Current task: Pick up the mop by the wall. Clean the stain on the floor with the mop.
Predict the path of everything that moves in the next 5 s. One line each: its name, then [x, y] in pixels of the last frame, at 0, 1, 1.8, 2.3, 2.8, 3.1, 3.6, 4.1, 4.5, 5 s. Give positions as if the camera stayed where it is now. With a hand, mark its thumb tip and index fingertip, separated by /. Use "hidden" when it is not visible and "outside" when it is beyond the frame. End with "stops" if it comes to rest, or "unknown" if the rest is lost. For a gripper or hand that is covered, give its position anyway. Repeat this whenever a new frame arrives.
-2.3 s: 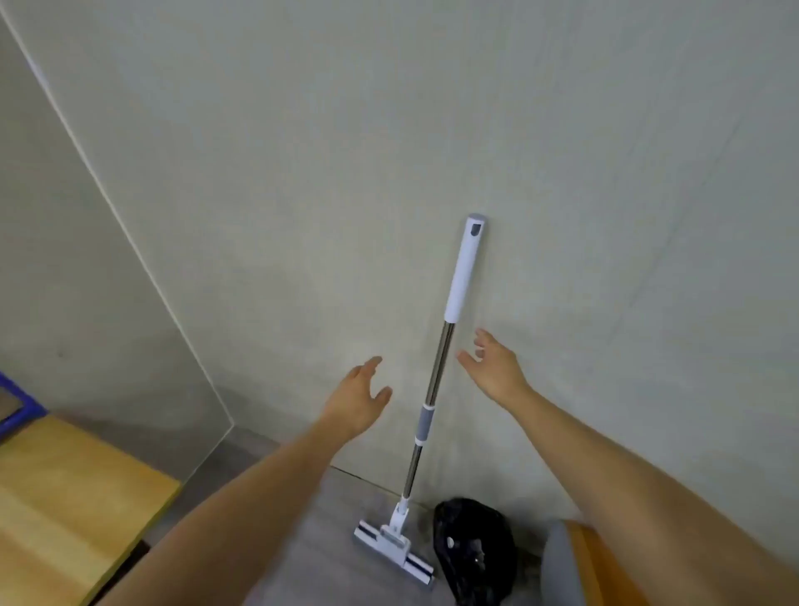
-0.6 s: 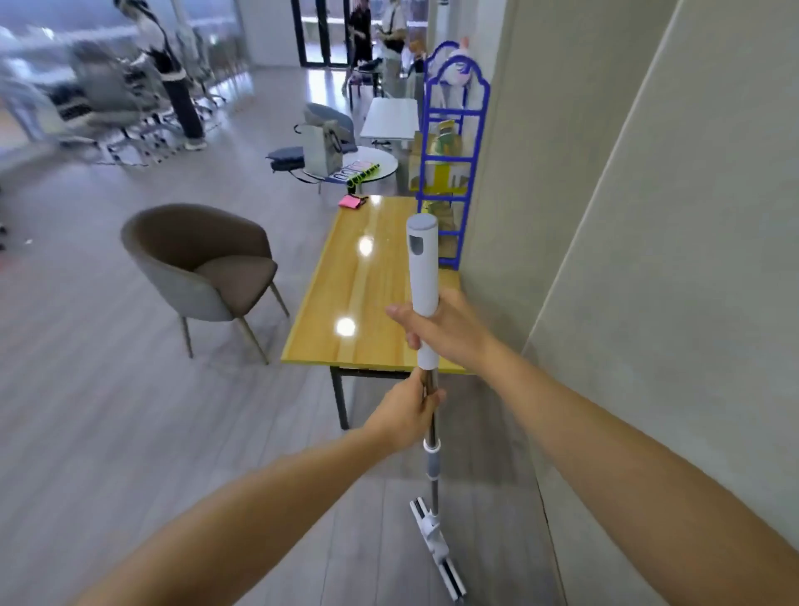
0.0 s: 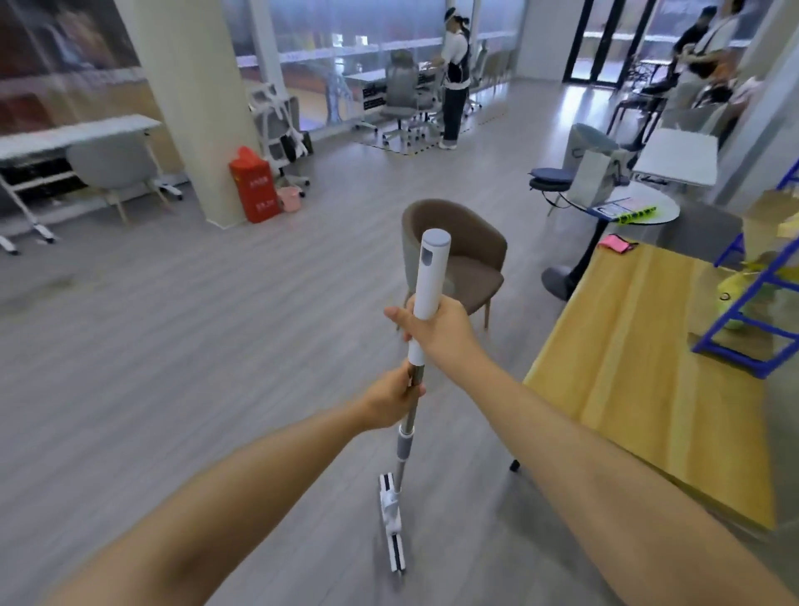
white and silver sponge mop: [406, 437] [383, 505] [423, 528] [403, 521] [334, 517] [240, 506] [130, 456] [63, 393] outside outside
left hand: [418, 387]/[411, 385] [418, 528]/[427, 520] [466, 540]/[469, 541] [447, 543]/[451, 541] [379, 530]/[368, 538] [290, 509]/[282, 517] [178, 445]/[175, 455] [108, 376]/[104, 386] [25, 354]/[26, 361] outside
right hand: [385, 309]/[409, 324] [487, 511]/[465, 521] [557, 594]/[548, 581] [516, 569]/[507, 567] [440, 568]/[433, 570] [343, 531]/[334, 532] [225, 434]/[220, 437] [141, 355]/[140, 358] [43, 326]/[44, 331] outside

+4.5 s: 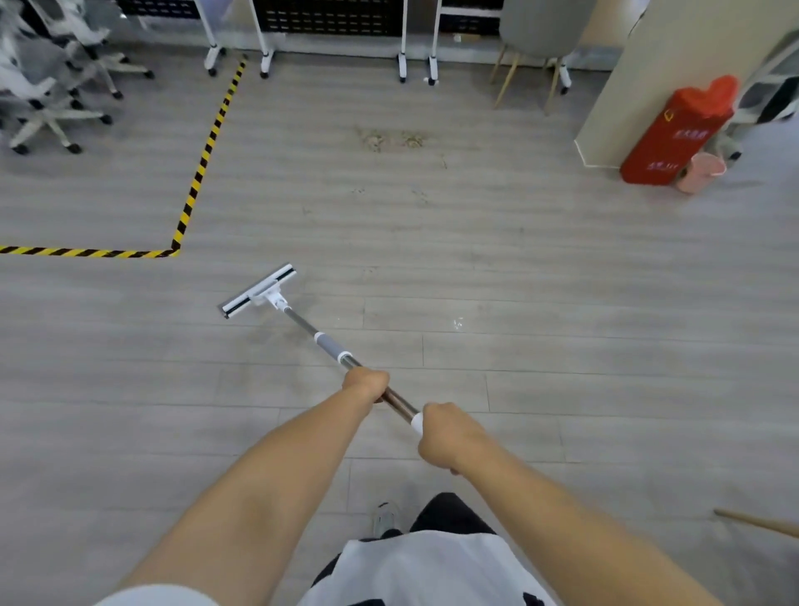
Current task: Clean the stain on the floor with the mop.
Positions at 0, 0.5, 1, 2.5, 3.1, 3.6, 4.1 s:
white and silver sponge mop: [340, 354] [300, 224] [257, 140] [221, 7] outside outside outside
left hand: [383, 380]/[378, 383] [336, 253]/[334, 256] [292, 170]/[291, 175] [246, 32]/[247, 40] [256, 1]/[256, 9] outside [252, 11]/[251, 17]
right hand: [434, 439]/[427, 429] [377, 256]/[370, 261] [317, 152]/[313, 157] [249, 4]/[251, 9] outside outside outside

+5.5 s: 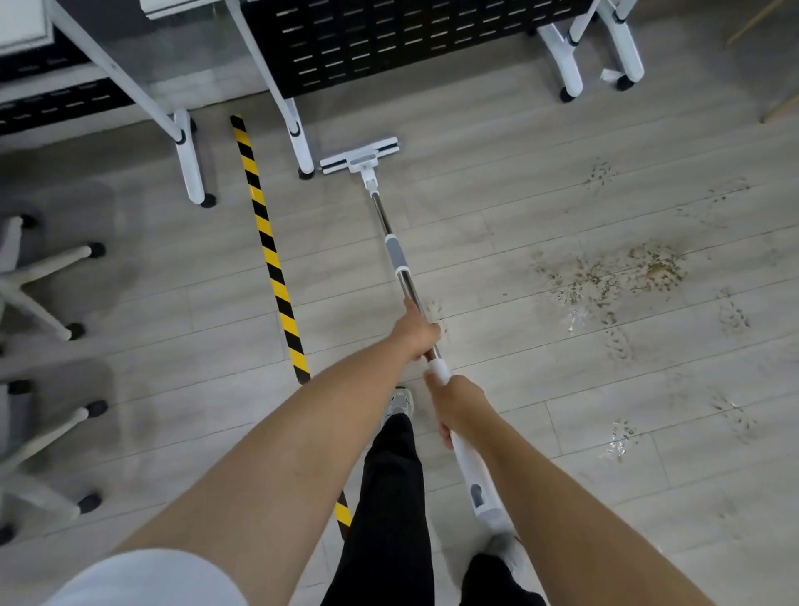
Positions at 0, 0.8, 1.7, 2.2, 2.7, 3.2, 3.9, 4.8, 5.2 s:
white and silver sponge mop: [399, 264] [538, 538] [437, 388] [487, 485] outside outside outside outside outside
left hand: [434, 326]/[406, 296] [564, 582]/[532, 537] [463, 461]/[439, 413] [509, 526]/[482, 487] outside outside/[546, 605] outside outside outside
right hand: [434, 372]/[437, 406] outside [481, 564]/[486, 554] outside outside outside outside outside outside

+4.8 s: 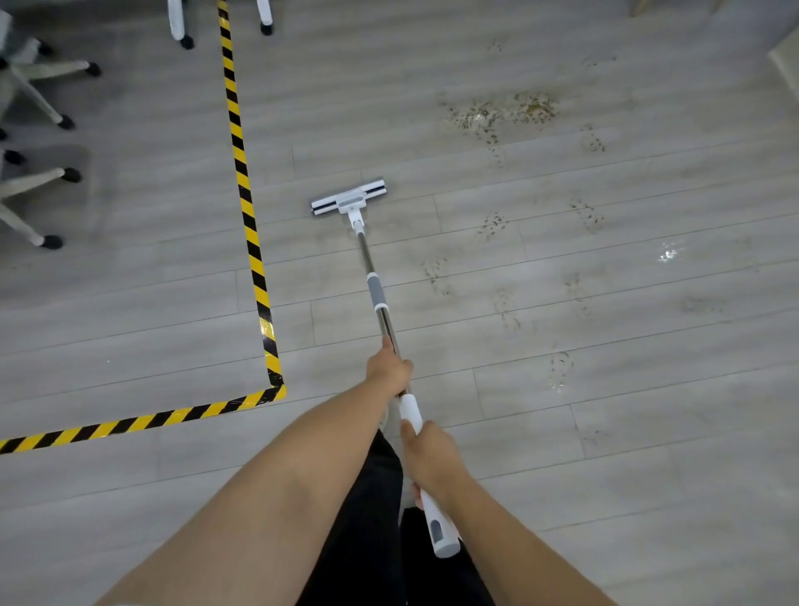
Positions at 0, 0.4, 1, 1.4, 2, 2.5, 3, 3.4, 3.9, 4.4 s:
white and silver sponge mop: [378, 301] [340, 244] [332, 223] [364, 355] [378, 524] [320, 403] [321, 392] [365, 504] outside outside
left hand: [408, 359]/[390, 335] [362, 304]/[348, 280] [353, 280]/[339, 257] [385, 402]/[372, 380] [399, 564]/[390, 541] [334, 456]/[329, 438] [339, 444]/[335, 423] [387, 548]/[376, 512] outside outside
right hand: [410, 420]/[414, 443] [350, 342]/[352, 364] [339, 313]/[342, 336] [376, 471]/[373, 496] outside [299, 557]/[309, 568] [311, 532]/[315, 553] outside outside outside

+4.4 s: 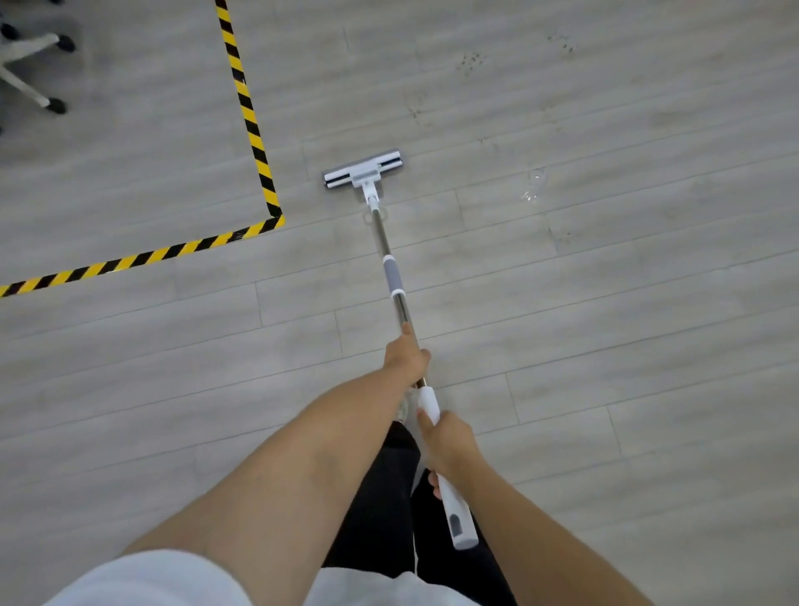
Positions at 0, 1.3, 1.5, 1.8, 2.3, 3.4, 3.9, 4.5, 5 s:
white and silver sponge mop: [396, 286] [423, 478] [453, 547] [455, 556] [389, 452] [346, 192] [315, 50] outside outside
left hand: [422, 348]/[403, 319] [451, 521]/[437, 486] [482, 587]/[469, 550] [480, 591]/[468, 555] [408, 498]/[397, 461] [370, 250]/[362, 236] [347, 120]/[340, 127] [356, 60]/[364, 66] outside
right hand: [423, 408]/[429, 434] outside outside outside [404, 604]/outside [356, 282]/[361, 308] [322, 116]/[330, 143] [350, 43]/[343, 33] outside

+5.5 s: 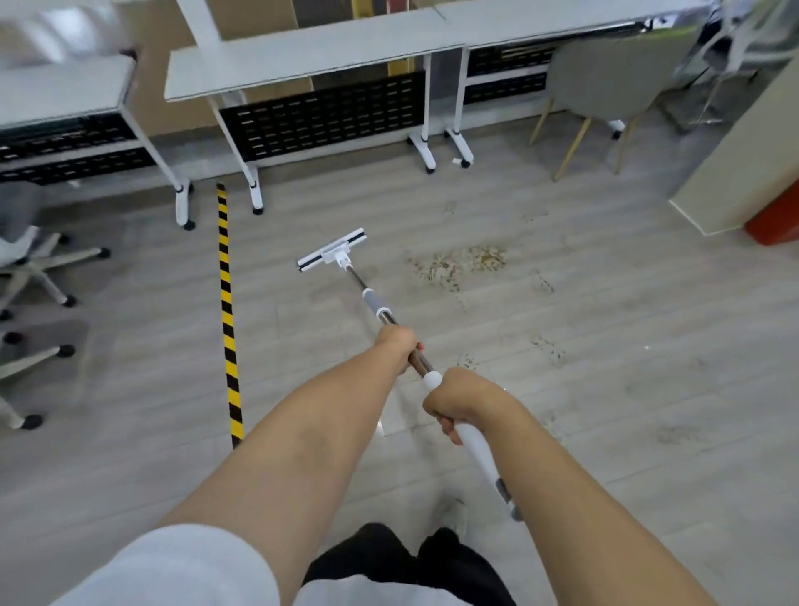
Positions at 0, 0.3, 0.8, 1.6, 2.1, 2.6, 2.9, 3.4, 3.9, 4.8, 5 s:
white and silver sponge mop: [378, 309] [371, 232] [338, 145] [348, 176] [392, 249] [409, 280] [396, 265] [384, 266] [402, 305] [465, 463] [442, 420]
left hand: [402, 337]/[406, 333] [393, 263]/[396, 262] [354, 183]/[358, 180] [364, 211]/[360, 209] [412, 285]/[409, 288] [430, 317]/[425, 320] [413, 304]/[412, 304] [402, 305]/[397, 304] [420, 346]/[412, 342] [487, 516]/[470, 498] [461, 465]/[450, 454]
right hand: [445, 411]/[437, 416] [423, 297]/[419, 304] [359, 178]/[354, 177] [360, 202]/[358, 218] [408, 288]/[409, 305] [432, 328]/[431, 346] [416, 310]/[418, 327] [401, 313]/[404, 333] [423, 362]/[426, 383] [507, 577]/outside [471, 512]/[480, 542]

